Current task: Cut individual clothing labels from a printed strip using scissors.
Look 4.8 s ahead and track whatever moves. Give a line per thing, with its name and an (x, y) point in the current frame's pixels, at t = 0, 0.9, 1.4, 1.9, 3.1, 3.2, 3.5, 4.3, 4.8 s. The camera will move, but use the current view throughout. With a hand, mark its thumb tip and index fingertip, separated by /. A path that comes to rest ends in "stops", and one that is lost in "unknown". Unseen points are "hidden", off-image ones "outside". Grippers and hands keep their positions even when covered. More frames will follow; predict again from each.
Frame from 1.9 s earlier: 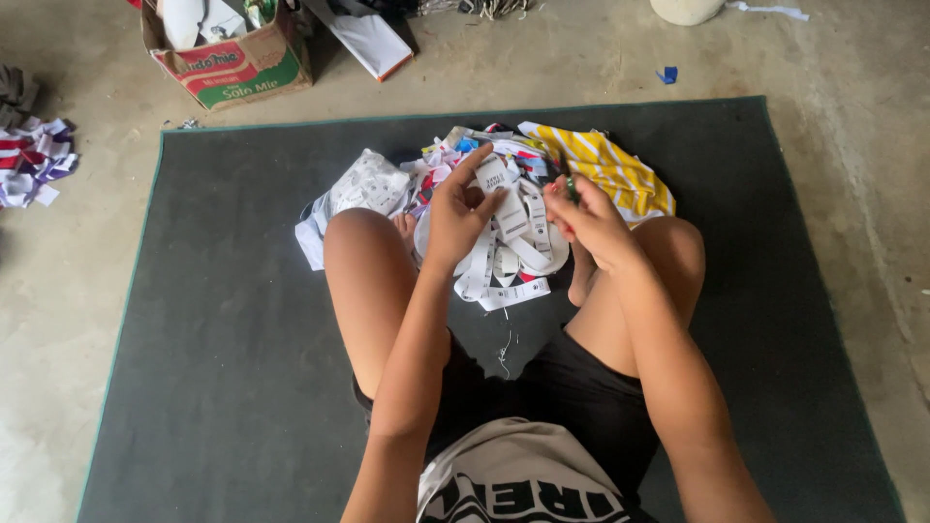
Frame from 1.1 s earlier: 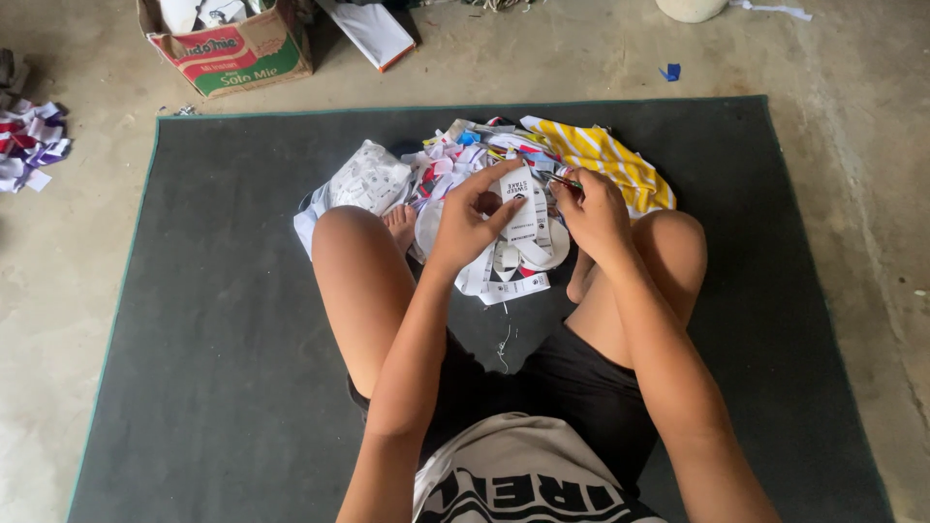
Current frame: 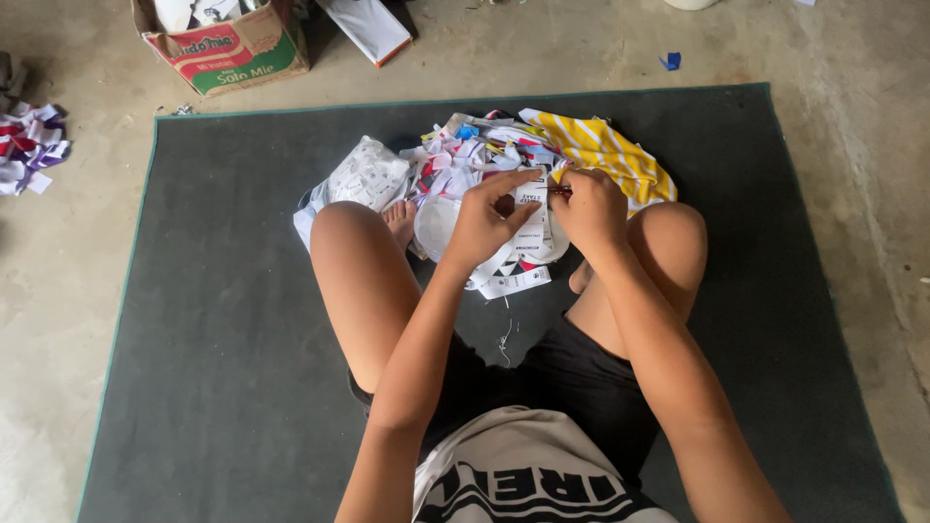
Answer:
small thread snips with green and red handle: (559, 189) (558, 190) (557, 188) (558, 187) (555, 189) (555, 190) (555, 188) (579, 168) (582, 166)
white printed label strip: (530, 214) (530, 217) (531, 216) (531, 216) (533, 217) (535, 219) (535, 219) (535, 192) (526, 212)
left hand: (536, 207)/(543, 176) (535, 208)/(542, 174) (536, 208)/(543, 173) (537, 210)/(542, 173) (541, 213)/(547, 178) (541, 213)/(547, 178) (542, 213)/(548, 180) (532, 214)/(535, 171) (465, 205)/(452, 184)
right hand: (557, 192)/(569, 200) (556, 193)/(565, 195) (557, 192)/(564, 194) (554, 191)/(562, 191) (558, 196)/(560, 194) (557, 198)/(559, 194) (558, 197)/(559, 193) (542, 180)/(550, 183) (542, 176)/(551, 176)

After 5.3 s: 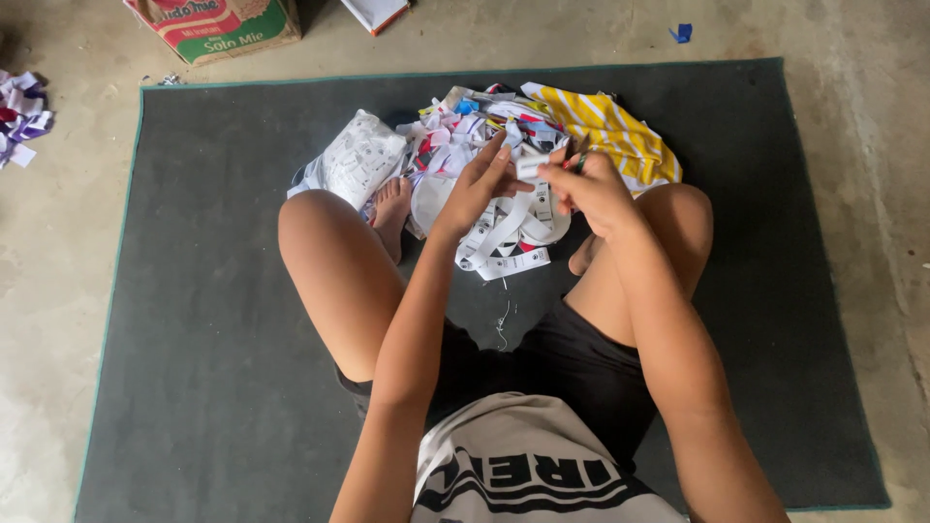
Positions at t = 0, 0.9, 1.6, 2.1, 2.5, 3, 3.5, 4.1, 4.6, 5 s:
small thread snips with green and red handle: (575, 155) (561, 167) (557, 170) (554, 172) stops
white printed label strip: (525, 189) (499, 176) (521, 190) stops
left hand: (505, 145)/(504, 133) (504, 177)/(489, 116) (530, 188)/(527, 140) (528, 192)/(527, 138) (530, 197)/(533, 144) stops
right hand: (540, 168)/(546, 165) (540, 175)/(551, 180) (559, 172)/(571, 177) (554, 175)/(564, 175) (550, 179)/(558, 178) stops

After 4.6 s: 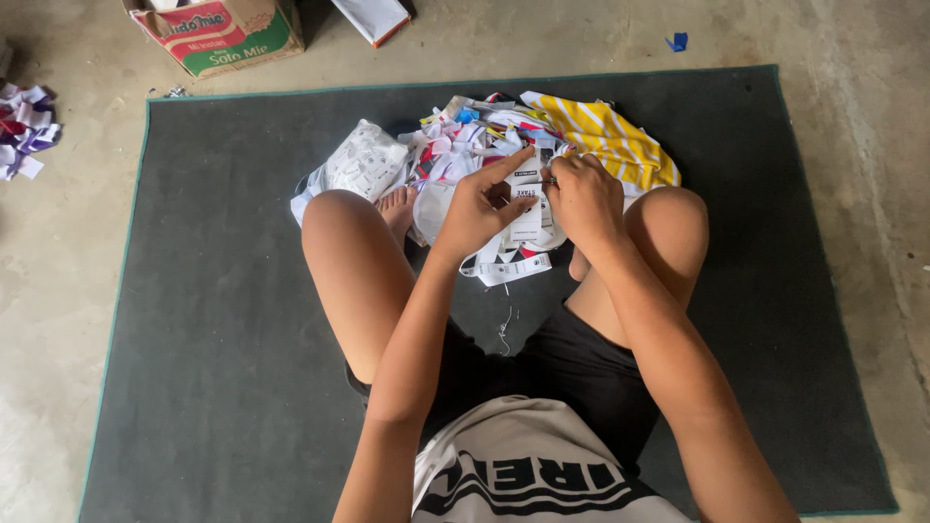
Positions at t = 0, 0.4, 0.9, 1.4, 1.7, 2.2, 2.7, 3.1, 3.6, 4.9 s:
small thread snips with green and red handle: (549, 180) (549, 181) (553, 176) (574, 153) (587, 149) (576, 157) (551, 166) (545, 194) (549, 213) (554, 235)
white printed label strip: (526, 199) (526, 201) (524, 199) (532, 176) (536, 195) (524, 194) (510, 196) (503, 190) (504, 187) (510, 212)
left hand: (531, 204)/(531, 151) (533, 204)/(535, 151) (528, 202)/(528, 149) (526, 203)/(530, 158) (488, 192)/(466, 153) (453, 199)/(425, 177) (484, 151)/(478, 147) (486, 153)/(480, 120) (492, 164)/(481, 124) (501, 186)/(510, 159)
right hand: (552, 183)/(557, 182) (553, 185)/(554, 183) (554, 180)/(561, 175) (541, 169)/(545, 175) (553, 161)/(556, 164) (547, 169)/(549, 170) (524, 181)/(527, 176) (519, 206)/(523, 207) (525, 219)/(524, 215) (529, 241)/(534, 247)

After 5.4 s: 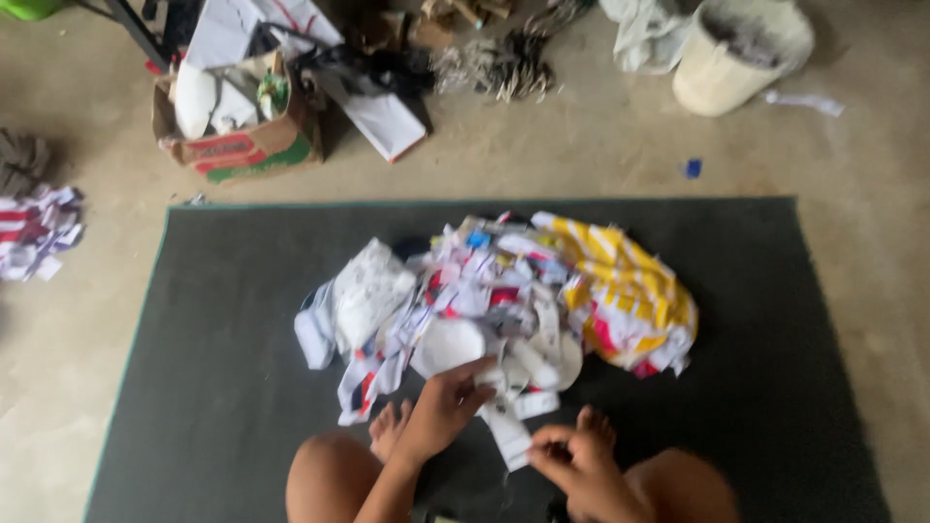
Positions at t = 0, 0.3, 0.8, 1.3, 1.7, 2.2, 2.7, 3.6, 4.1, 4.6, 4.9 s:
small thread snips with green and red handle: (558, 452) (564, 349) (562, 254) (545, 259) (577, 246) (573, 267) (567, 270) (549, 278) stops
white printed label strip: (504, 424) (500, 338) (500, 292) (514, 300) (521, 293) (514, 298) (525, 301) (521, 308) stops
left hand: (492, 388)/(497, 360) (481, 314)/(489, 311) (506, 286)/(508, 254) (520, 291)/(524, 251) (525, 282)/(521, 248) (518, 290)/(514, 252) (531, 298)/(529, 256) (526, 306)/(528, 264) stops
right hand: (531, 456)/(532, 447) (547, 357)/(549, 367) (548, 267)/(550, 274) (524, 273)/(535, 278) (561, 252)/(558, 255) (557, 266)/(572, 259) (558, 271)/(570, 284) (554, 282)/(562, 284) stops

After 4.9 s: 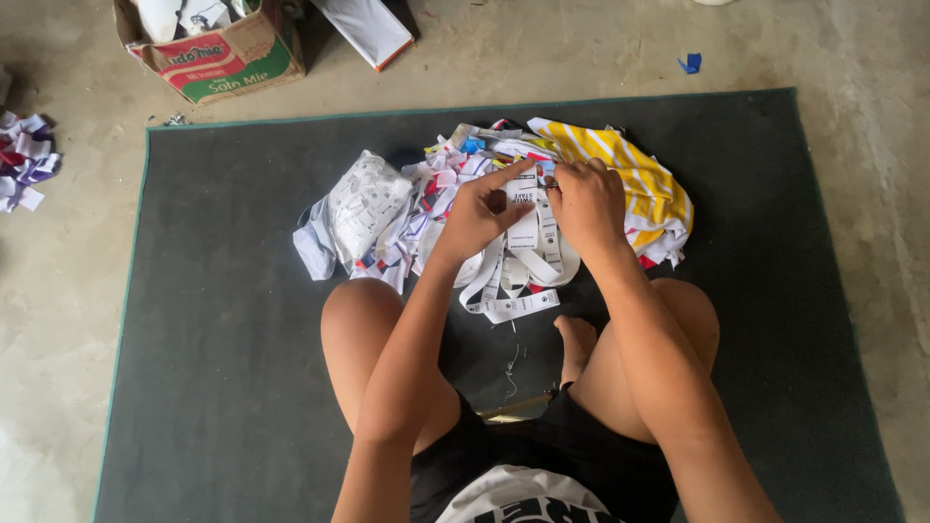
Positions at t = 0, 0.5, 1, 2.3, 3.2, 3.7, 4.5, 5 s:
small thread snips with green and red handle: (549, 185) (548, 184) (559, 186) (583, 193) (582, 195) (577, 194) (604, 167) (622, 164)
white printed label strip: (522, 214) (522, 213) (536, 214) (558, 221) (560, 223) (559, 223) (560, 180) (540, 199)
left hand: (526, 210)/(530, 165) (528, 212)/(532, 166) (544, 212)/(549, 163) (565, 219)/(569, 167) (568, 220)/(573, 167) (567, 222)/(572, 173) (565, 220)/(562, 157) (476, 237)/(468, 209)
right hand: (553, 190)/(561, 186) (552, 188)/(562, 188) (563, 192)/(570, 189) (587, 196)/(594, 196) (586, 200)/(595, 198) (584, 199)/(591, 196) (566, 176)/(568, 187) (581, 169)/(585, 172)

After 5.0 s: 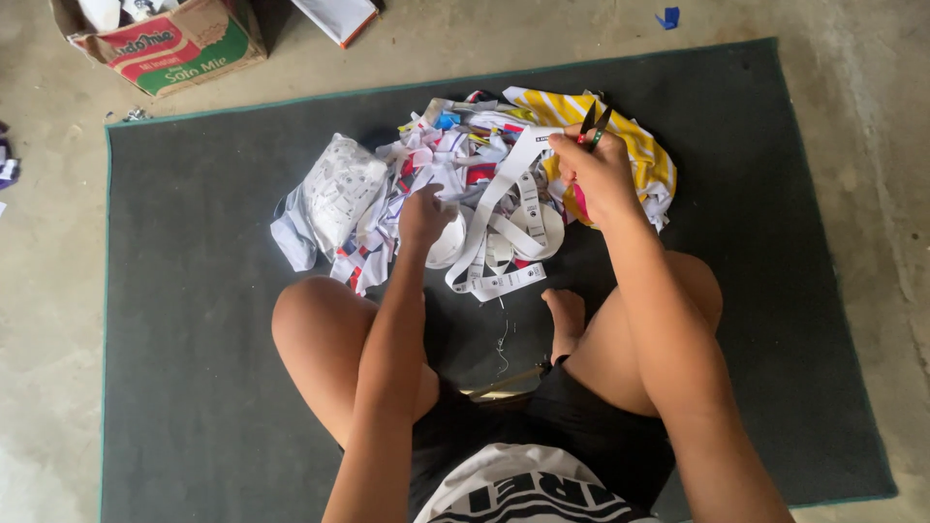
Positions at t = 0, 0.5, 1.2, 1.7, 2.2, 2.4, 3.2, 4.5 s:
small thread snips with green and red handle: (591, 129) (573, 138) (581, 158) (554, 168) (552, 164) (568, 150) (552, 165) (548, 165)
white printed label strip: (511, 171) (501, 177) (519, 187) (514, 196) (512, 192) (512, 190) (526, 204) (529, 205)
left hand: (454, 216)/(444, 187) (497, 152)/(486, 133) (523, 186)/(511, 122) (513, 188)/(513, 135) (512, 187)/(512, 132) (514, 187)/(514, 132) (531, 206)/(528, 143) (534, 208)/(532, 145)
right hand: (551, 138)/(555, 140) (536, 152)/(538, 151) (564, 168)/(574, 171) (551, 186)/(545, 176) (555, 175)/(545, 174) (560, 160)/(555, 162) (554, 164)/(563, 166) (552, 170)/(560, 168)

